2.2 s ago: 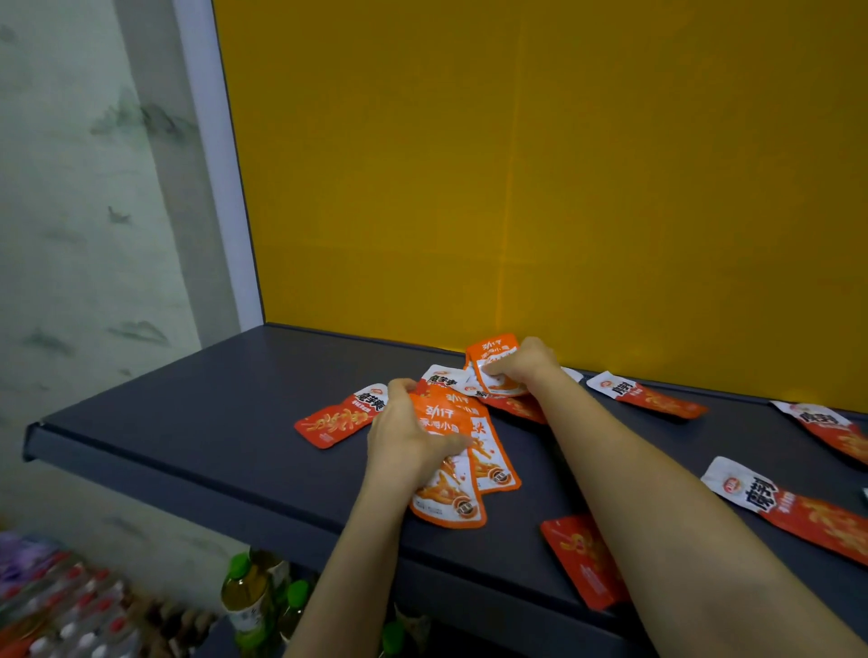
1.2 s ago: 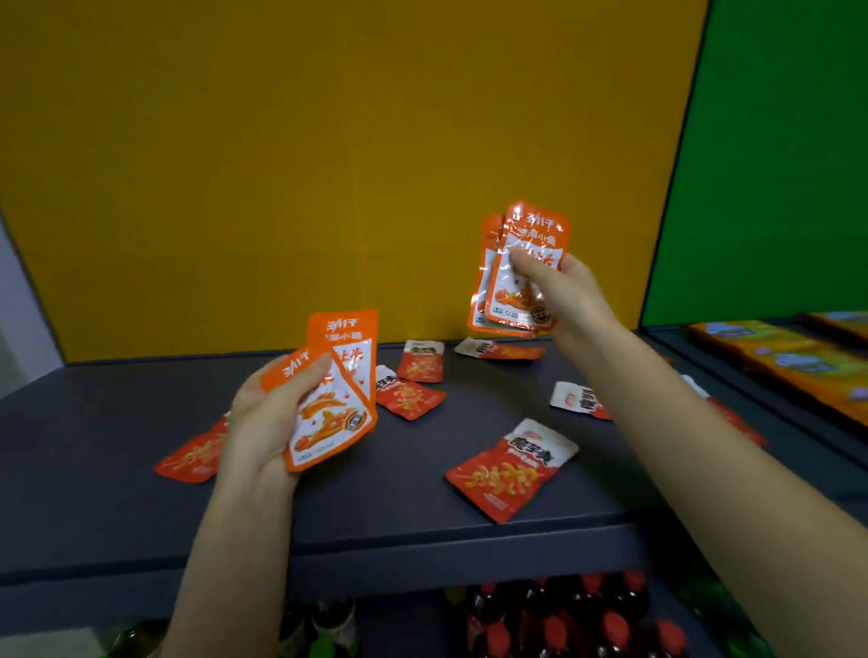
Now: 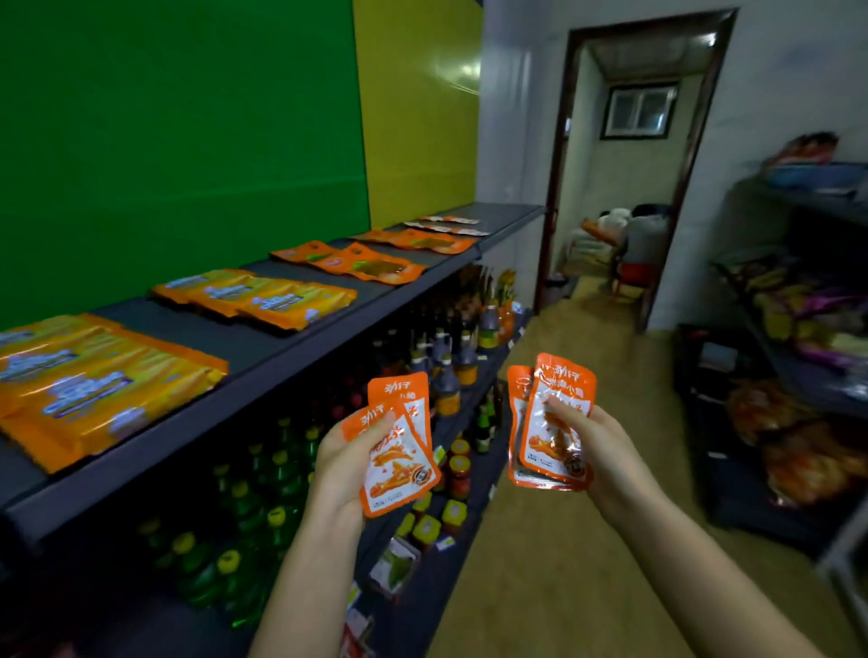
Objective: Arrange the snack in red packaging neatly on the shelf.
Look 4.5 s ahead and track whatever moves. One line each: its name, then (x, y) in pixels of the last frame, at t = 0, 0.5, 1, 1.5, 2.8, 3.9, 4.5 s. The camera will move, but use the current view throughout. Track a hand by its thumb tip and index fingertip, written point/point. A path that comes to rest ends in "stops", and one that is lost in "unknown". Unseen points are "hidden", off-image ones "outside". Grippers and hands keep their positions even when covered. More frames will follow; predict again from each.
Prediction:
orange and white snack packet: (557, 418) (594, 342) (592, 299) (599, 256) (496, 218) (488, 213) (487, 189)
orange and white snack packet: (518, 431) (567, 349) (572, 304) (585, 261) (513, 204) (499, 216) (514, 204)
orange and white snack packet: (391, 460) (484, 364) (520, 311) (556, 272) (508, 232) (499, 229) (493, 208)
orange and white snack packet: (406, 404) (492, 333) (526, 291) (556, 255) (491, 208) hidden (482, 189)
left hand: (398, 413)/(395, 411) (489, 336)/(485, 339) (524, 295)/(522, 296) (557, 256)/(547, 257) (499, 210)/(488, 213) (492, 203)/(478, 207) (486, 195)/(484, 195)
right hand: (543, 397)/(534, 396) (585, 324)/(581, 328) (585, 286)/(581, 289) (593, 247)/(590, 249) (504, 202)/(501, 202) (490, 206)/(488, 215) (488, 187)/(492, 188)

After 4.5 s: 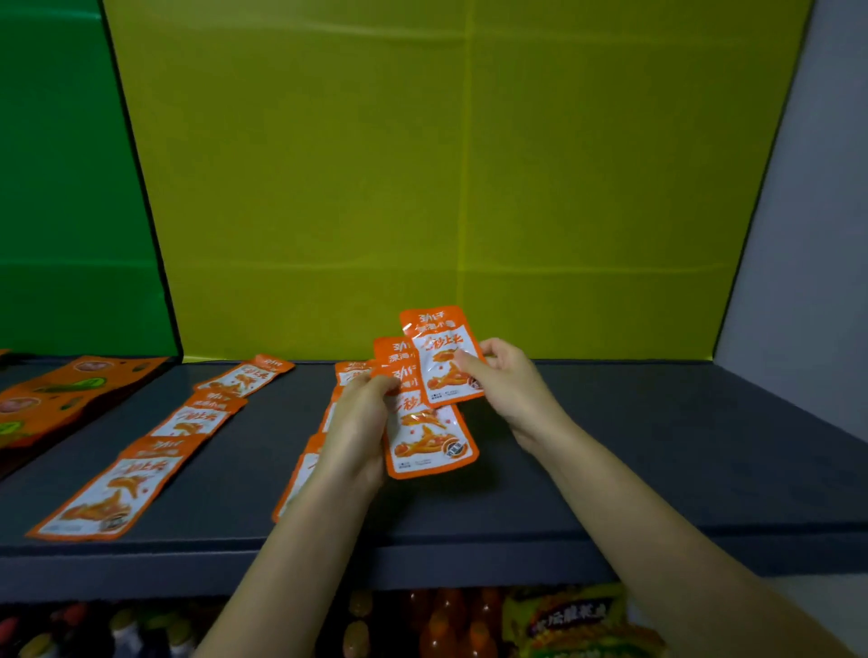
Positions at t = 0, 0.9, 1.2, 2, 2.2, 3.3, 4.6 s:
orange and white snack packet: (442, 355) (473, 378) (473, 374) (474, 369) (474, 369) (474, 369) hidden
orange and white snack packet: (425, 427) (371, 400) (391, 411) (501, 397) (491, 407) (484, 402) hidden
orange and white snack packet: (393, 354) (362, 341) (381, 349) (420, 401) (433, 415) (500, 466) hidden
left hand: (402, 378)/(413, 371) (358, 364)/(368, 363) (378, 369)/(381, 368) (404, 376)/(409, 368) (420, 391)/(429, 390) (493, 433)/(465, 409) unknown
right hand: (452, 351)/(458, 359) (491, 365)/(506, 373) (488, 344)/(507, 360) (515, 370)/(514, 389) (505, 379)/(505, 395) (504, 387)/(516, 403) outside

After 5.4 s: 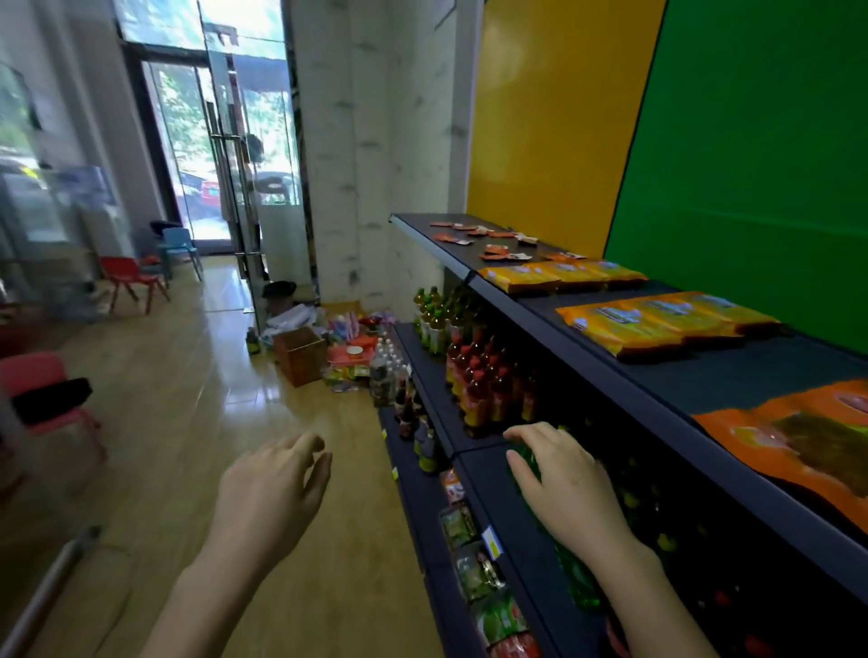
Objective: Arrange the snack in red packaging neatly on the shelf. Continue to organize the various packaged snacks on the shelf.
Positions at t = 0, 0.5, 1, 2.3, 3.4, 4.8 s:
red and white snack packet: (453, 240) (453, 240) (453, 240) (457, 238) (503, 231) (519, 239)
red and white snack packet: hidden (494, 249) (494, 249) (491, 245) (512, 265) (537, 252)
red and white snack packet: (564, 256) (564, 256) (564, 256) (564, 256) (564, 256) (542, 242)
left hand: (332, 455)/(323, 454) (255, 382)/(250, 387) (284, 301)/(284, 304) (456, 237)/(465, 236) (510, 224)/(514, 225) (527, 239)/(529, 234)
right hand: (507, 438)/(500, 417) (401, 364)/(401, 356) (386, 310)/(388, 308) (481, 237)/(501, 246) (504, 247)/(526, 254) (529, 239)/(542, 244)

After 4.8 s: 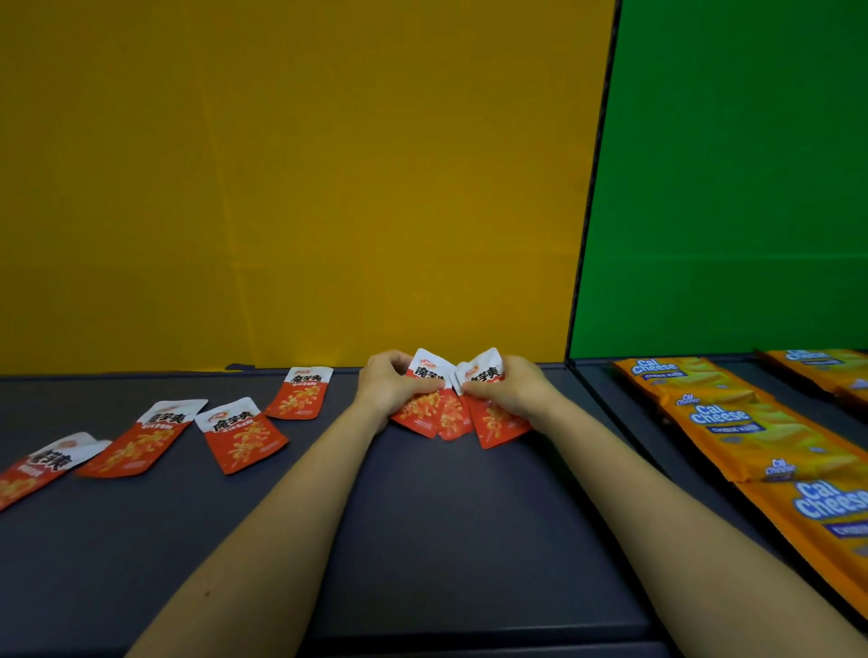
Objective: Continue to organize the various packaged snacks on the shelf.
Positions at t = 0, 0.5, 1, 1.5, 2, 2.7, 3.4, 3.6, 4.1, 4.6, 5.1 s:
red and white snack packet: (423, 393) (417, 380) (445, 367) outside outside outside outside outside outside outside outside
red and white snack packet: (494, 400) (471, 398) (638, 418) hidden hidden hidden hidden hidden outside outside outside
red and white snack packet: hidden hidden (600, 363) hidden hidden hidden hidden hidden outside outside outside
red and white snack packet: (453, 417) (427, 437) (478, 388) outside hidden hidden hidden hidden outside outside outside
red and white snack packet: (468, 373) (447, 365) (571, 352) outside hidden hidden hidden hidden outside outside outside
left hand: (445, 385)/(426, 371) (434, 368)/(424, 364) (457, 346)/(465, 342) outside unknown
right hand: (460, 385)/(473, 378) (445, 377)/(453, 363) (610, 361)/(617, 351) unknown

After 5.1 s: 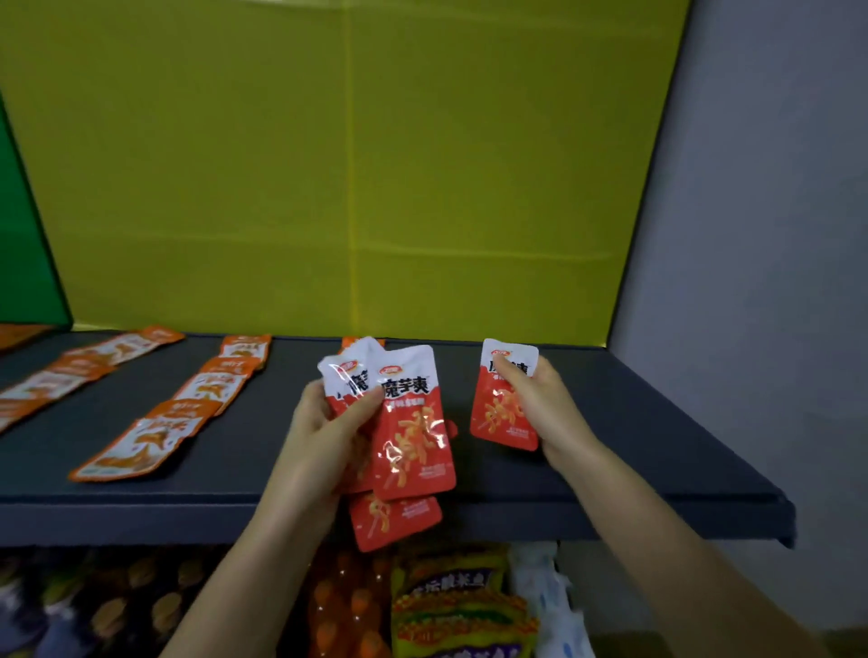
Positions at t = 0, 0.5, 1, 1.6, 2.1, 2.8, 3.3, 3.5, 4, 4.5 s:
red and white snack packet: (353, 468) (290, 364) (316, 363) (343, 365) (322, 365) (344, 393) (331, 347) (322, 342) (353, 352) (473, 331)
red and white snack packet: (411, 422) (336, 342) (361, 344) (398, 341) (451, 397) (448, 385) stops
red and white snack packet: (506, 395) (453, 357) (443, 356) stops
red and white snack packet: (393, 518) (322, 405) (342, 402) (370, 396) (336, 398) (352, 433) (334, 417) (324, 412) (351, 420) (471, 390)
red and white snack packet: (353, 379) (291, 310) (322, 309) (357, 317) (342, 332) (377, 359) (445, 392) (449, 440) (448, 445) (459, 453)
left hand: (383, 386)/(377, 373) (318, 316)/(315, 313) (346, 317)/(342, 314) (370, 316)/(370, 319) (334, 316)/(335, 326) (379, 338)/(376, 341) (335, 312)/(342, 319) (330, 308)/(336, 315) (362, 318)/(367, 324) (477, 303)/(478, 309)
right hand: (491, 356)/(487, 364) (446, 346)/(455, 353) (444, 343)/(467, 350) (409, 314)/(420, 339) (458, 370)/(469, 392) (425, 332)/(428, 370) (450, 369)/(468, 409) (449, 418)/(476, 454) (448, 425)/(483, 447) (475, 320)/(502, 354)

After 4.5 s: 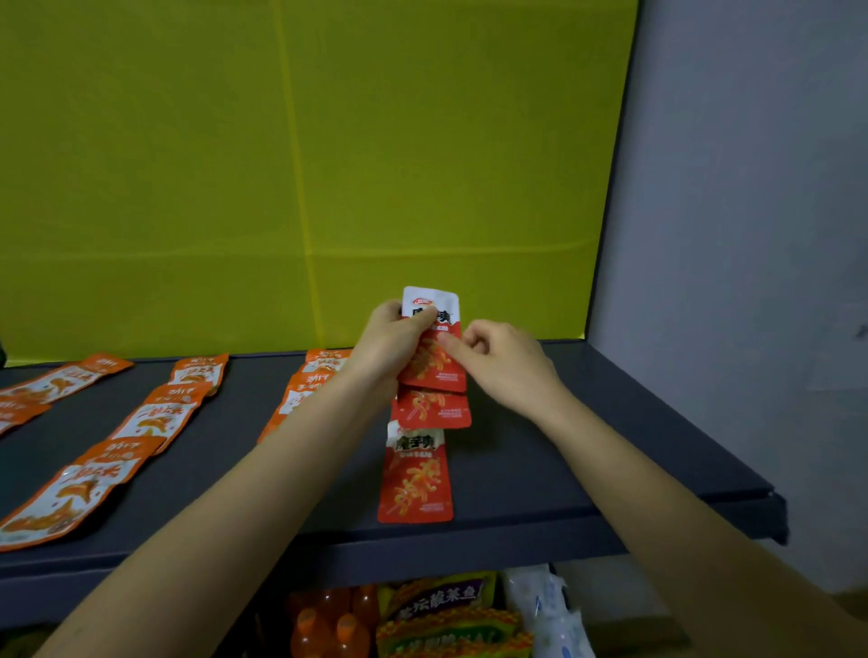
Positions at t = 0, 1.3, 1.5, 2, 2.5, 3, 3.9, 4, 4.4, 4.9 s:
red and white snack packet: (433, 341) (487, 389) (505, 393) (509, 400) (494, 385) (494, 385) hidden hidden hidden hidden
red and white snack packet: (433, 407) (509, 361) (508, 349) (508, 349) (508, 349) hidden hidden hidden hidden hidden
left hand: (438, 307)/(439, 314) (471, 359)/(479, 349) (493, 364)/(497, 352) (493, 364)/(484, 354) (395, 350)/(390, 355) outside unknown
right hand: (436, 327)/(468, 362) (507, 346)/(529, 363) (534, 370)/(552, 381) (552, 381)/(566, 388) (538, 356)/(538, 363) (117, 486)/(102, 492) unknown

